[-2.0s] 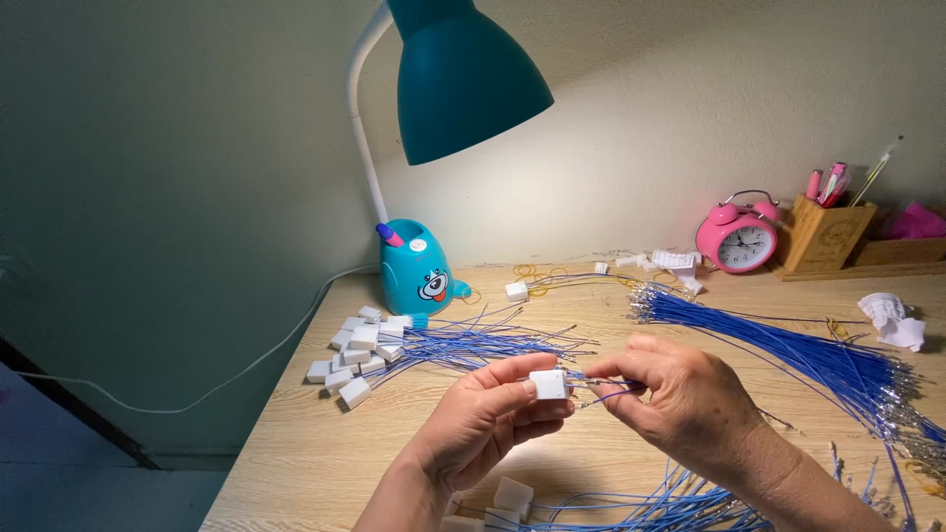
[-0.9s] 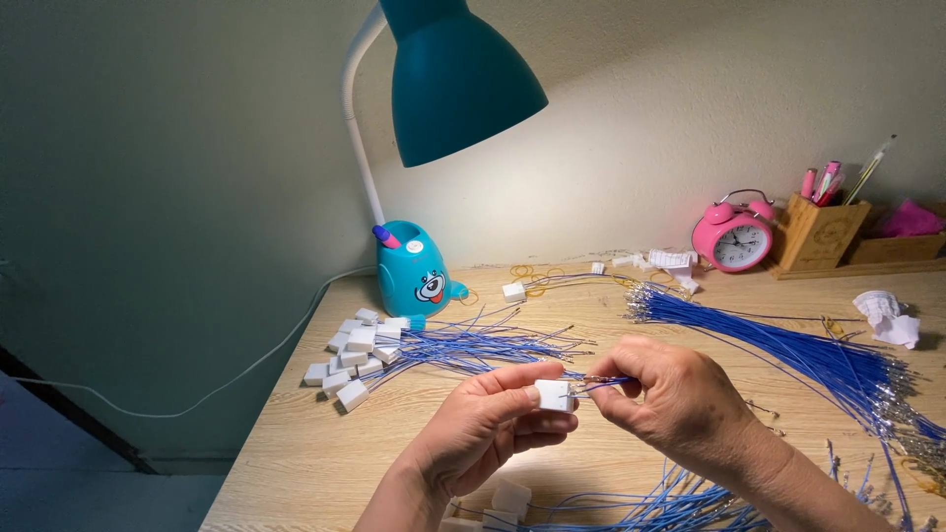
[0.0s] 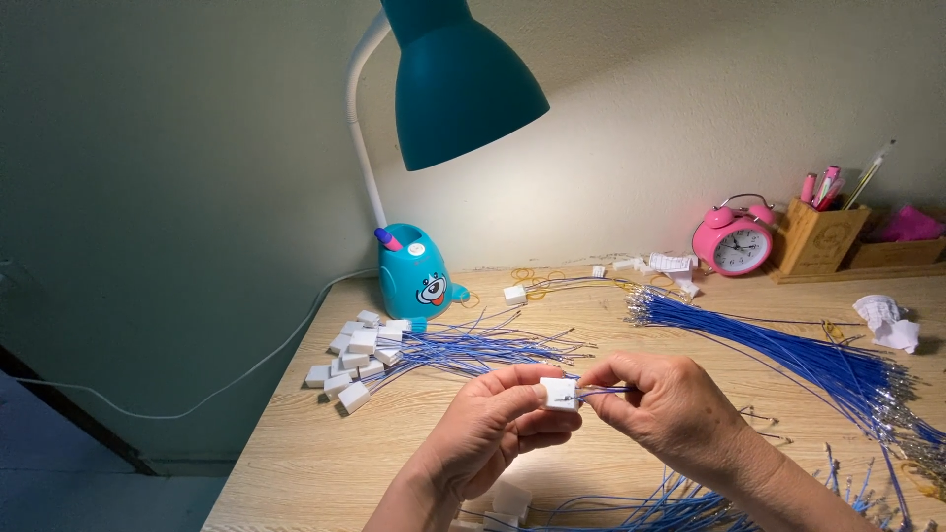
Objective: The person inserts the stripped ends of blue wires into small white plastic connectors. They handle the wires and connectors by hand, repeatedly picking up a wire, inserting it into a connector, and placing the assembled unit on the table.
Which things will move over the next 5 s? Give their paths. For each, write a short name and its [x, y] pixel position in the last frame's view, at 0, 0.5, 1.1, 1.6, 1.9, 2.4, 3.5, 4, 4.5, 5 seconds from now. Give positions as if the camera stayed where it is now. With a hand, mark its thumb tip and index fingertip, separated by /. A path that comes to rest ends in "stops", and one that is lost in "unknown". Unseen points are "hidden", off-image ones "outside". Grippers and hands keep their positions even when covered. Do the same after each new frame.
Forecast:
white plastic connector with blue wires: [559, 393] [557, 393] [558, 392] [559, 392] [556, 389] [382, 341] [385, 392] stops
white plastic connector with blue wires: [511, 501] [511, 501] [511, 501] [511, 501] [511, 501] [511, 501] [517, 509] [540, 380] [543, 381] [551, 390]
small bunch of blue wires: [618, 390] [617, 392] [619, 392] [617, 397] [619, 389] [625, 364] [639, 364] [644, 346] [639, 361] [623, 376]
left hand: [553, 393]/[563, 378] [553, 391]/[564, 378] [551, 390]/[566, 376] [552, 390]/[566, 376] [548, 389]/[560, 372] [362, 340]/[385, 326] [527, 524]/[521, 495] [534, 374]/[552, 354] [537, 379]/[553, 361] [543, 390]/[558, 370]
right hand: [589, 400]/[582, 400] [593, 399]/[591, 403] [589, 396]/[593, 401] [587, 396]/[589, 398] [583, 392]/[578, 396] [624, 370]/[609, 384] [609, 378]/[605, 382] [609, 360]/[607, 370] [610, 374]/[611, 377] [607, 377]/[606, 380]

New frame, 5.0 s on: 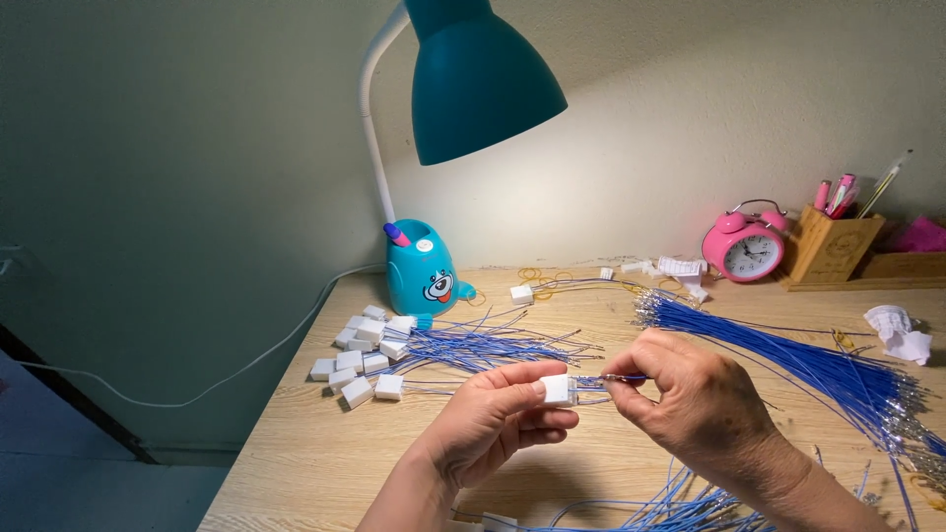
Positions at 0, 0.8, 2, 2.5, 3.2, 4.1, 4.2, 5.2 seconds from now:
white plastic connector with blue wires: [557, 390] [572, 393] [574, 396] [576, 400] [406, 336] [392, 352] [392, 352] hidden
white plastic connector with blue wires: [441, 499] [441, 499] [441, 499] [441, 499] [441, 499] [444, 504] [445, 505] [458, 329]
small bunch of blue wires: [631, 378] [624, 386] [628, 394] [625, 399] [629, 384] [610, 365] [608, 365] [612, 435]
left hand: [549, 389]/[564, 370] [563, 394]/[578, 375] [563, 394]/[577, 373] [566, 397]/[582, 378] [393, 333]/[415, 317] [433, 510]/[429, 531] [440, 509]/[461, 512] [480, 352]/[489, 317]
right hand: [614, 379]/[613, 381] [600, 391]/[603, 395] [604, 400]/[604, 403] [602, 404]/[603, 406] [621, 392]/[609, 387] [621, 364]/[611, 366] [616, 367]/[606, 367] [607, 430]/[628, 463]

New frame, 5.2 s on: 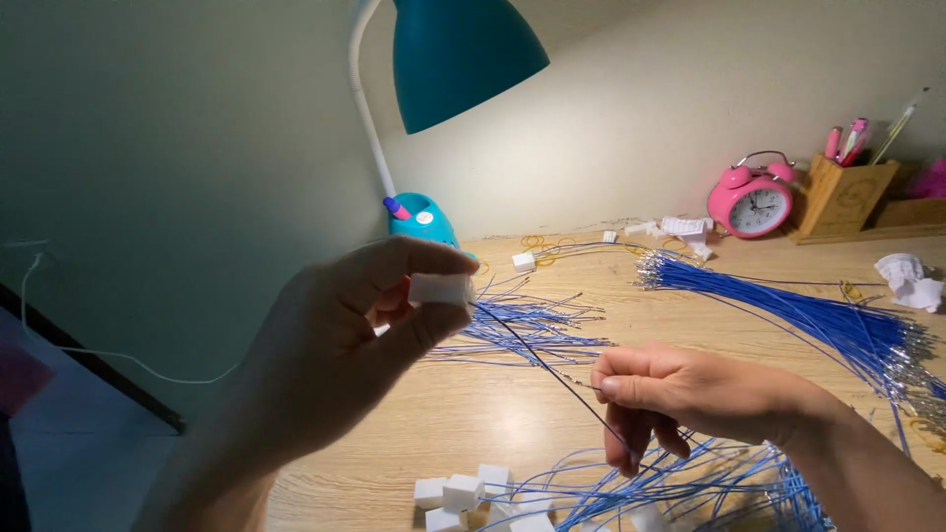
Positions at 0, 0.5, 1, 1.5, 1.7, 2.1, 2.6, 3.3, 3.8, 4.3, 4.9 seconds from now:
white plastic connector with blue wires: [440, 291] [448, 348] [424, 371] [404, 390] [416, 372] [447, 324] [541, 335] [534, 335] [534, 335] [533, 335] [541, 338]
small bunch of blue wires: [603, 389] [611, 389] [659, 422] [662, 454] [669, 439] [708, 388] [580, 324] [582, 326] [578, 323] [578, 319] [574, 327]
left hand: [460, 310]/[470, 278] [465, 374]/[469, 330] [441, 416]/[471, 409] [424, 385]/[448, 375] [396, 378]/[416, 365] [447, 329]/[473, 300] [541, 343]/[547, 315] [527, 335]/[538, 322] [528, 334]/[540, 321] [527, 333]/[533, 322] [536, 337]/[542, 325]
right hand: [598, 384]/[618, 414] [605, 383]/[622, 406] [655, 442]/[646, 424] [672, 460]/[679, 464] [677, 447]/[683, 451] [710, 380]/[713, 407] [579, 327]/[584, 345] [587, 329]/[590, 335] [588, 326]/[590, 334] [589, 325]/[591, 331] [583, 332]/[589, 340]

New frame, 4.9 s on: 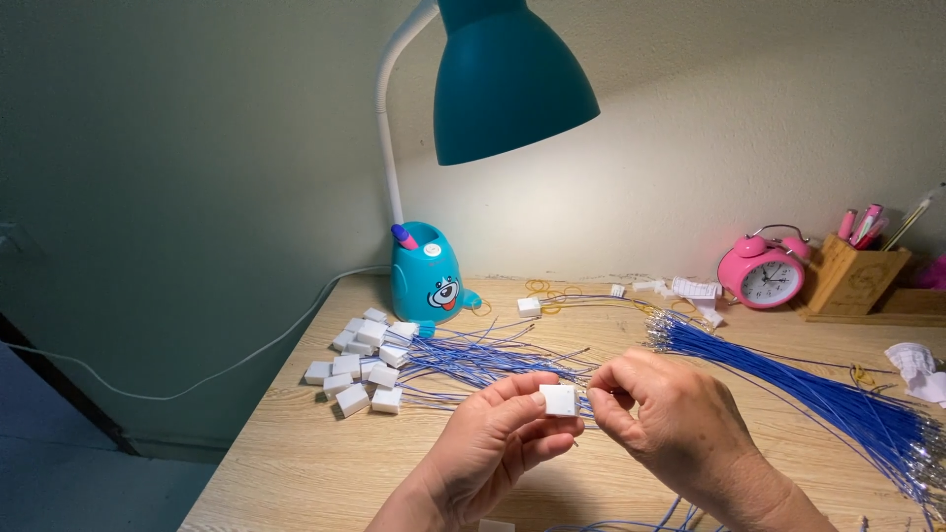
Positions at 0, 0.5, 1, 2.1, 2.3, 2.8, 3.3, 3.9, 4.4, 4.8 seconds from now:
white plastic connector with blue wires: [559, 399] [559, 399] [560, 400] [376, 340] [375, 342] [398, 340] hidden hidden hidden hidden
white plastic connector with blue wires: outside outside outside outside outside [426, 530] [436, 399] [513, 395] [544, 437] [541, 437]
left hand: [551, 397]/[557, 383] [555, 397]/[558, 383] [556, 398]/[561, 385] [359, 341]/[378, 323] [373, 352]/[379, 331] outside/[444, 519] [436, 422]/[442, 378] [509, 415]/[514, 383] [536, 435]/[544, 423] [534, 434]/[540, 422]
right hand: [601, 395]/[606, 405] [583, 397]/[580, 400] [589, 396]/[593, 405] [601, 403]/[589, 396] [599, 412]/[588, 393] outside [615, 425]/[613, 446] [734, 433]/[733, 437] [696, 350]/[690, 341] [698, 344]/[703, 347]

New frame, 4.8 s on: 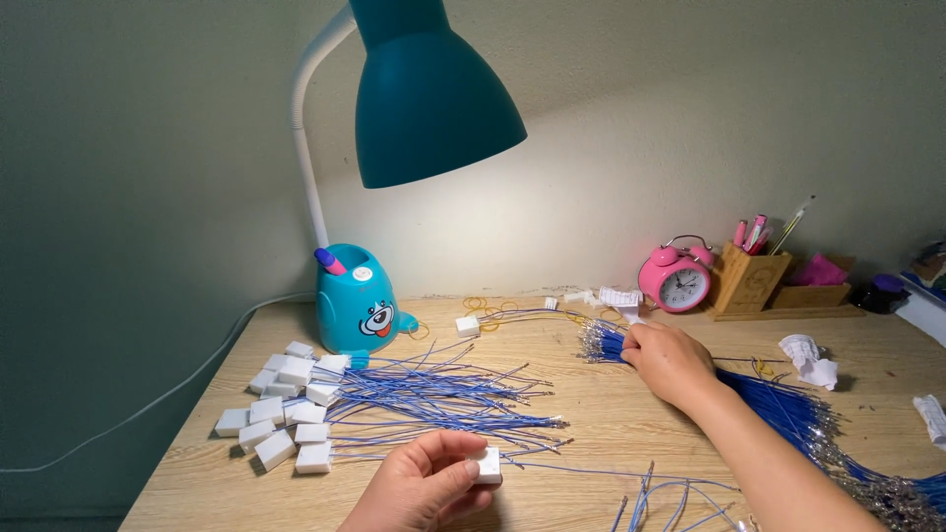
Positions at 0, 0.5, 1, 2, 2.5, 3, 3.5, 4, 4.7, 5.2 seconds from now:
white plastic connector with blue wires: [486, 465] [483, 464] [481, 459] [481, 460] [482, 460] [472, 452] [466, 451] [467, 452] [470, 458] [475, 461]
small bunch of blue wires: [628, 344] [637, 340] [684, 288] [659, 293] [746, 214] [682, 248] [555, 412] [548, 419] [538, 423] [530, 432]
left hand: [480, 464]/[485, 450] [479, 463]/[482, 448] [475, 461]/[478, 445] [474, 463]/[477, 446] [476, 463]/[479, 446] [469, 455]/[473, 429] [464, 449]/[466, 423] [460, 452]/[471, 425] [463, 455]/[476, 429] [471, 455]/[480, 435]
right hand: [627, 352]/[631, 353] [636, 348]/[637, 353] [669, 295]/[657, 289] [642, 300]/[633, 300] [723, 211]/[710, 214] [651, 254]/[625, 257] [520, 428]/[516, 437] [517, 429]/[526, 443] [519, 434]/[524, 437] [513, 441]/[520, 445]

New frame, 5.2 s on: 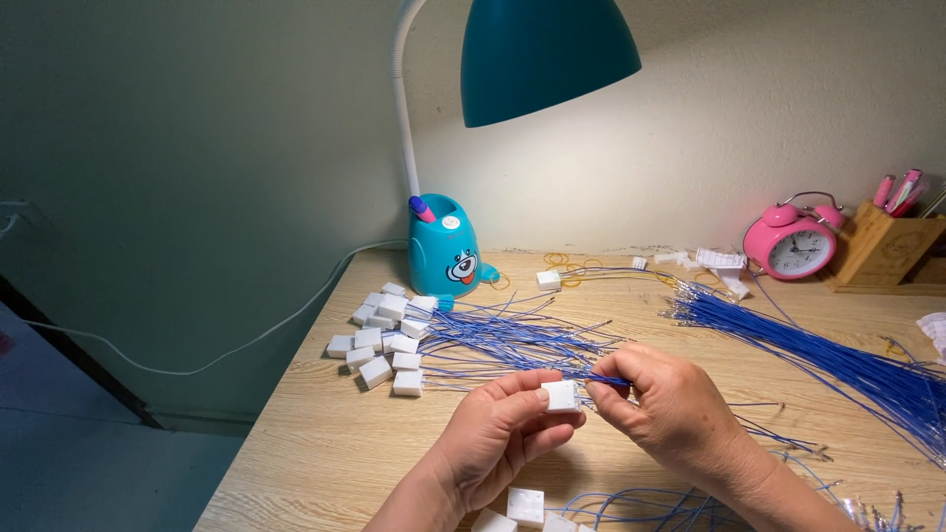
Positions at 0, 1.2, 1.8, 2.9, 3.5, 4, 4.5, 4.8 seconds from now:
white plastic connector with blue wires: [560, 396] [562, 401] [421, 302] [444, 316] [444, 316] hidden hidden hidden
white plastic connector with blue wire: [525, 505] [525, 505] [525, 505] [522, 515] [524, 443] [467, 259] [519, 297] [556, 396]
small bunch of blue wires: [612, 381] [607, 389] [708, 285] [641, 330] [607, 376] [651, 453] [641, 445] [650, 436]
left hand: [554, 394]/[561, 379] [556, 395]/[564, 380] [402, 301]/[423, 282] [511, 505]/[514, 503] [528, 459]/[543, 445] [461, 281]/[455, 219] [529, 320]/[522, 283] [571, 415]/[588, 382]
right hand: [594, 388]/[601, 392] [585, 395]/[590, 402] [685, 296]/[673, 276] [639, 345]/[630, 355] [611, 379]/[602, 399] [669, 463]/[670, 478] [648, 456]/[657, 470] [659, 449]/[672, 462]

